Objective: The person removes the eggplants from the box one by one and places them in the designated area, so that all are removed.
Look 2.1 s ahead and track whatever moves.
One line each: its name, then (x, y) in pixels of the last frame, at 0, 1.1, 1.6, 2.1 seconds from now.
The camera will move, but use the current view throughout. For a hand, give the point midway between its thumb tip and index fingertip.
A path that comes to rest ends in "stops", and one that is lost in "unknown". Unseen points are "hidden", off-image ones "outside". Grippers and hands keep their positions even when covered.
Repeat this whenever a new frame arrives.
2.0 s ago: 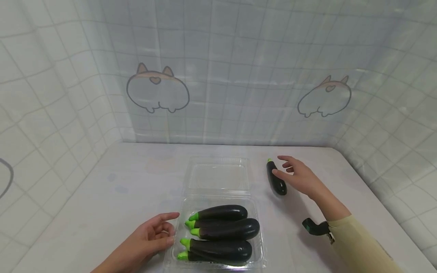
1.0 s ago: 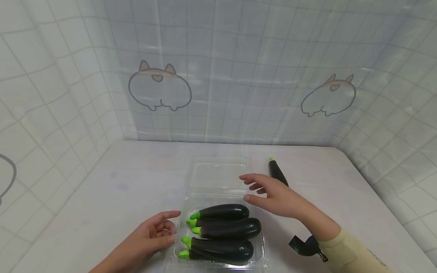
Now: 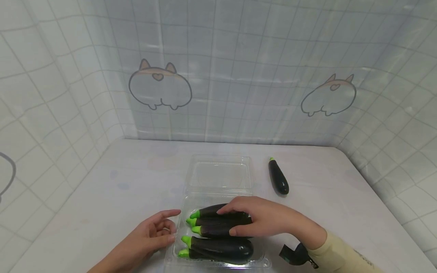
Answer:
dark purple eggplant with green stem: (226, 227) (223, 227) (227, 219) (226, 216)
right hand: (218, 225) (222, 234) (221, 229) (220, 217)

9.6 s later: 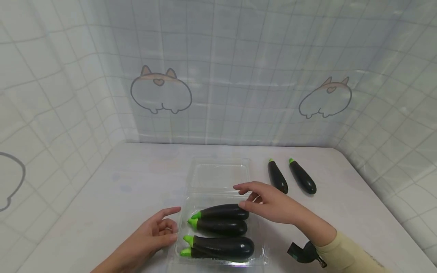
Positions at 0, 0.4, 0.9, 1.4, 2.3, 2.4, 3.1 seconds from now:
dark purple eggplant with green stem: (221, 245) (221, 245) (221, 245) (220, 245) (220, 235) (222, 231) (248, 201)

